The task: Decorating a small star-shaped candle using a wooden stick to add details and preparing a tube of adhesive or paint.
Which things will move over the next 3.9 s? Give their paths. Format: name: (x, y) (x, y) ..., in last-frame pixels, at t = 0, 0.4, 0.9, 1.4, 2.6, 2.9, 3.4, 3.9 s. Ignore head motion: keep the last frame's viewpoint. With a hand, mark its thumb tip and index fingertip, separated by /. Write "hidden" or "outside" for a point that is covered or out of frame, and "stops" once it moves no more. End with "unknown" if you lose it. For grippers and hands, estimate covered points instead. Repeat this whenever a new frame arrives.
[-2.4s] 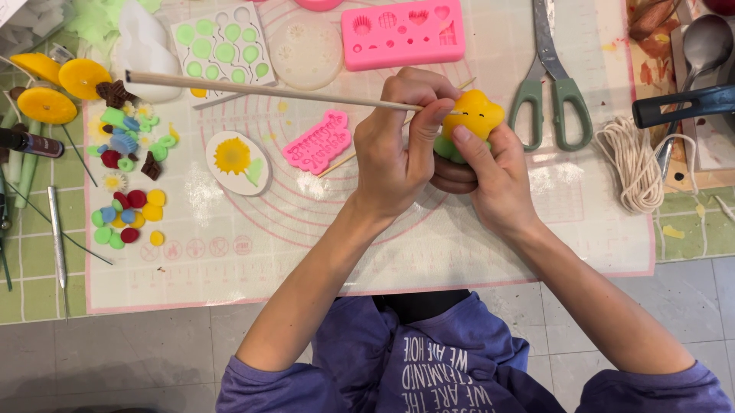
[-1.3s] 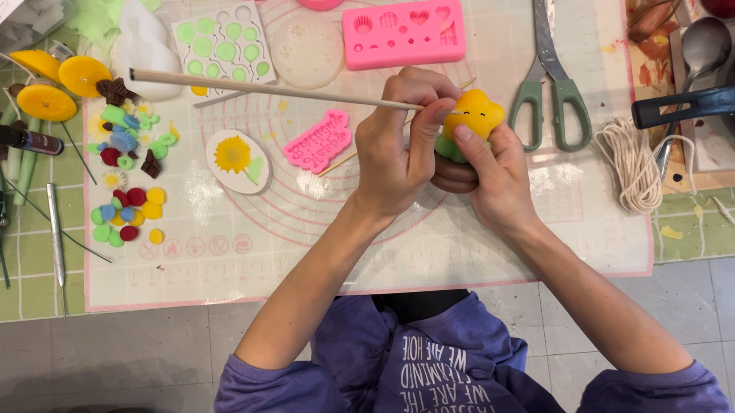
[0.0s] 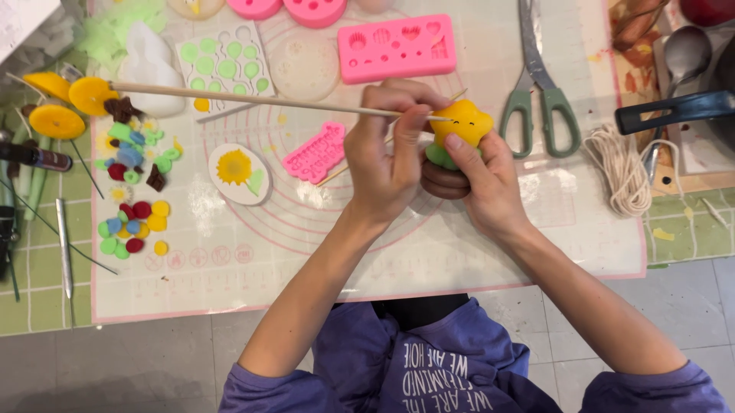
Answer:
yellow star candle with green leaves and brown pot: (456, 143) (456, 141) (450, 136) (434, 133) (426, 112) (419, 111) (431, 154) (430, 164)
long wooden skewer with dark end: (279, 102) (211, 113) (283, 66) (542, 147) (677, 139) (673, 118) (256, 21) (275, 100)
left hand: (429, 107)/(420, 108) (345, 97)/(342, 97) (414, 88)/(410, 93) (664, 200)/(658, 195) (681, 169)/(657, 160) (689, 163)/(666, 158) (411, 54)/(417, 68) (355, 109)/(372, 105)
right hand: (456, 138)/(441, 128) (446, 137)/(436, 110) (440, 131)/(432, 104) (423, 132)/(404, 106) (423, 102)/(408, 97) (426, 99)/(401, 102) (460, 131)/(418, 115) (423, 162)/(415, 131)

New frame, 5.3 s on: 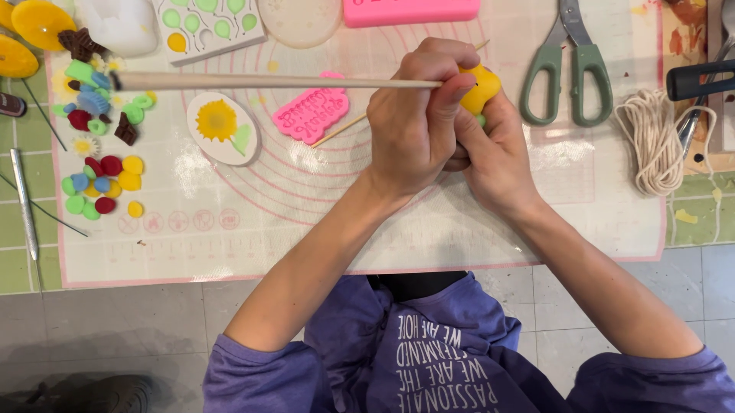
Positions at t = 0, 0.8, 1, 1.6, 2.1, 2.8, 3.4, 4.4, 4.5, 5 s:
long wooden skewer with dark end: (293, 81) (314, 84) (315, 83) (323, 83) (310, 83) (299, 77) (317, 74) (304, 73) (307, 73) (315, 69)

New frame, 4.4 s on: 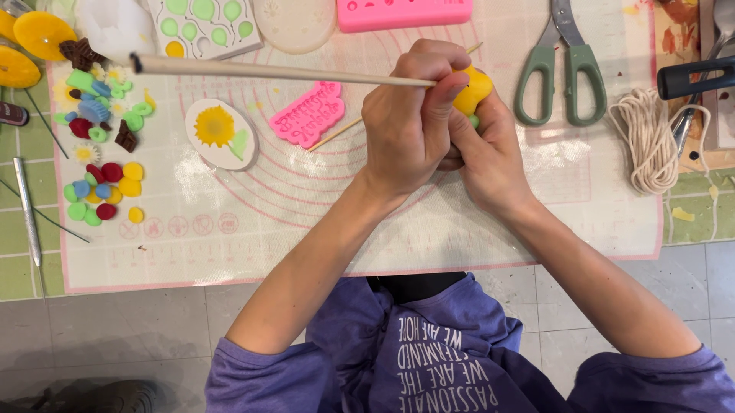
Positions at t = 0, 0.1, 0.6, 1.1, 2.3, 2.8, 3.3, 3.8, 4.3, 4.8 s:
long wooden skewer with dark end: (299, 73) (301, 74) (309, 69) (308, 69) (304, 69) (302, 68) (294, 66) (303, 66) (305, 63) (246, 47)
left hand: (461, 72)/(451, 71) (462, 73)/(450, 70) (467, 71)/(453, 70) (466, 73)/(454, 69) (464, 73)/(450, 72) (463, 74)/(450, 72) (458, 72)/(449, 69) (462, 71)/(451, 71) (462, 71)/(451, 71) (422, 59)/(417, 60)

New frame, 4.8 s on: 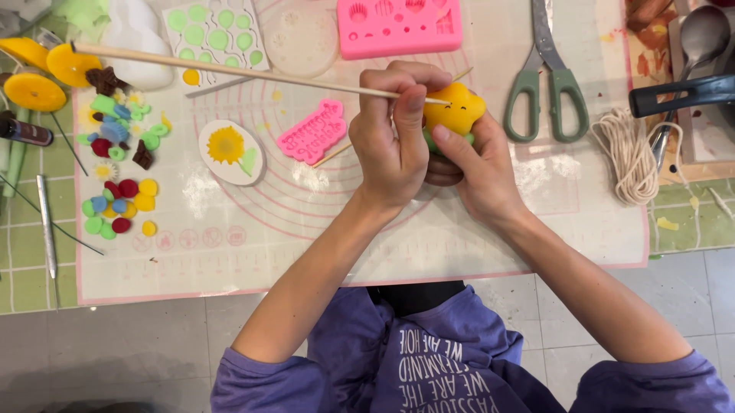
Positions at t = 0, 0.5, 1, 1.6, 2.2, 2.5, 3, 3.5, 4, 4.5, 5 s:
long wooden skewer with dark end: (262, 76) (274, 77) (282, 83) (294, 88) (288, 85) (293, 84) (289, 85) (290, 85) (291, 87) (293, 87) (296, 101)
left hand: (417, 87)/(413, 88) (425, 88)/(419, 91) (430, 89)/(423, 91) (439, 89)/(430, 90) (435, 88)/(428, 91) (437, 88)/(431, 89) (435, 88)/(429, 90) (435, 89)/(429, 90) (435, 89)/(428, 90) (435, 90)/(429, 91) (437, 95)/(429, 94)

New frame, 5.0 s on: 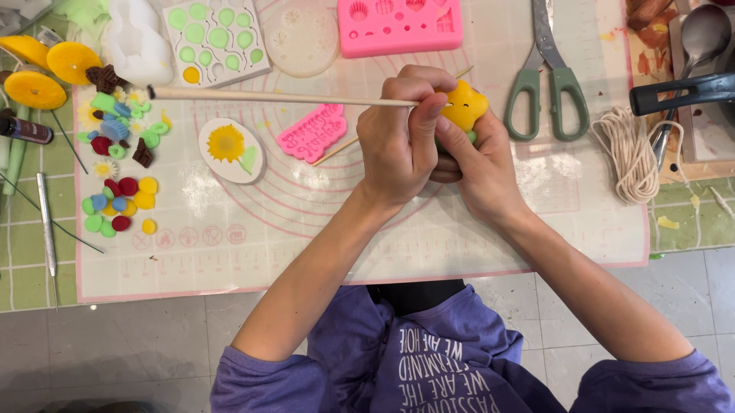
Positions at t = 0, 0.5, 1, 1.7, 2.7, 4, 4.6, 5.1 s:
long wooden skewer with dark end: (299, 99) (306, 110) (317, 123) (322, 121) (315, 116) (298, 103) stops

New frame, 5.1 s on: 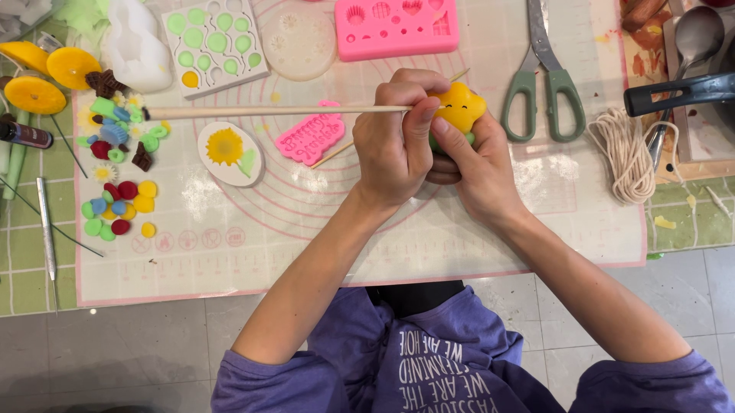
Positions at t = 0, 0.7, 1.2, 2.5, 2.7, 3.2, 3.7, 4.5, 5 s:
yellow star candle with green leaves and brown pot: (454, 125) (456, 121) (475, 117) (461, 109) (469, 110) (488, 102) (491, 88) (484, 106) (437, 136)
long wooden skewer with dark end: (294, 110) (250, 99) (290, 53) (293, 59) (299, 64) (290, 77) (352, 101) (323, 73) (170, 77)
left hand: (433, 96)/(424, 96) (411, 91)/(407, 83) (346, 34)/(359, 38) (364, 33)/(369, 45) (371, 34)/(374, 43) (396, 45)/(392, 49) (471, 98)/(456, 96) (405, 60)/(415, 65) (242, 25)/(269, 23)
right hand: (443, 121)/(437, 105) (441, 118)/(442, 90) (460, 114)/(458, 82) (458, 103)/(449, 79) (464, 103)/(454, 79) (472, 99)/(470, 77) (479, 90)/(482, 59) (466, 105)/(459, 93) (416, 147)/(421, 104)

